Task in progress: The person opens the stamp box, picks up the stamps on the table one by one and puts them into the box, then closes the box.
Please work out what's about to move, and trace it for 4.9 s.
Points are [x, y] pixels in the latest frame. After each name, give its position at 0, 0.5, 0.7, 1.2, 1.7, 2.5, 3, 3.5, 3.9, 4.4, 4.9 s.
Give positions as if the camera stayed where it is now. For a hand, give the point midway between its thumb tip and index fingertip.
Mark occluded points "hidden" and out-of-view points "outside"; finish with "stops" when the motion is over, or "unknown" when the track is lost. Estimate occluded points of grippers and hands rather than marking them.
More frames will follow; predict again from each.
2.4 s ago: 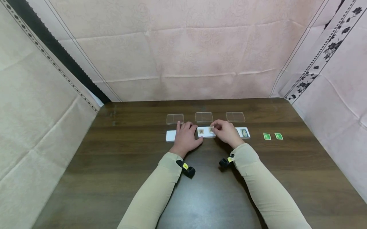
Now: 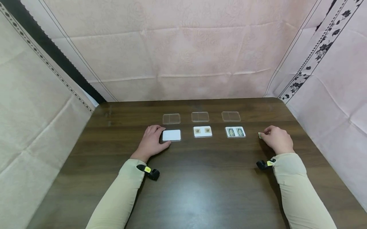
green postage stamp: [261, 135] [261, 134] [261, 134] [259, 133] [248, 126] [217, 123] [195, 127] [176, 131] [169, 134] [167, 134] [166, 134]
right hand: [262, 133] [261, 134] [262, 133] [258, 132] [249, 124] [217, 121] [195, 125] [176, 129] [168, 132] stops

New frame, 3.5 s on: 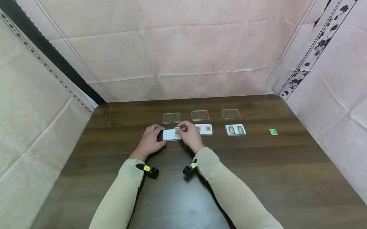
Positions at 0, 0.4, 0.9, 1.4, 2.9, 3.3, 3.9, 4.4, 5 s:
green postage stamp: [177, 130] [169, 133] [167, 133] stops
right hand: [176, 128] [168, 131] [166, 132] [165, 132] [244, 115] [269, 123] [272, 130] stops

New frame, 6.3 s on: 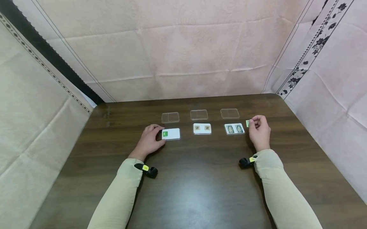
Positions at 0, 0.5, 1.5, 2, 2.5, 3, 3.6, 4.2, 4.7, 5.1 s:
green postage stamp: [248, 123] [223, 124] [177, 132] stops
clear plastic lid: [170, 118] [170, 118] [170, 118] [170, 118] [170, 118] [170, 118] [170, 118] [171, 122] [170, 132] [170, 133]
right hand: [252, 120] [225, 121] [176, 129] [175, 130] [175, 129] [174, 121] [171, 116] [173, 120] [172, 129] [171, 131]

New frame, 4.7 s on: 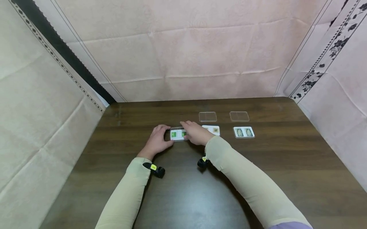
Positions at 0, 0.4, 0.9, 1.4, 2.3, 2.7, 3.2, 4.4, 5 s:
clear plastic lid: [208, 117] [208, 117] [208, 117] [208, 117] [208, 117] [208, 117] [207, 117] [210, 118] [211, 126]
left hand: [171, 134] [171, 135] [171, 135] [172, 134] [172, 133] [174, 131] [191, 133] [202, 132] [202, 132]
right hand: [180, 130] [180, 132] [180, 132] [180, 134] [182, 130] [201, 117] [210, 115] [211, 117] [212, 126]

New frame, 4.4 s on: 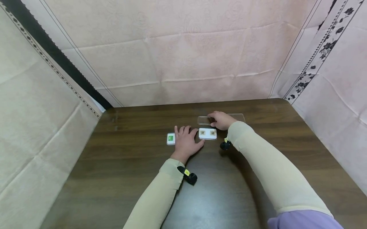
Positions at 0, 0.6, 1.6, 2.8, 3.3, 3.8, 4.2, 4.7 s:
clear plastic lid: [206, 120] [208, 129] [209, 133] [208, 133] [208, 134] [209, 135] [205, 136] [205, 136]
right hand: [208, 120] [209, 128] [210, 134] [211, 137] [209, 136] [209, 137] [217, 121] [236, 116]

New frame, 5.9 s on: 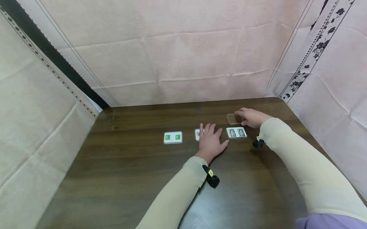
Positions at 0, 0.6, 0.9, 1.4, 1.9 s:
clear plastic lid: [236, 119] [236, 126] [235, 131] stops
right hand: [237, 118] [237, 126] [236, 130] [236, 132] [237, 133]

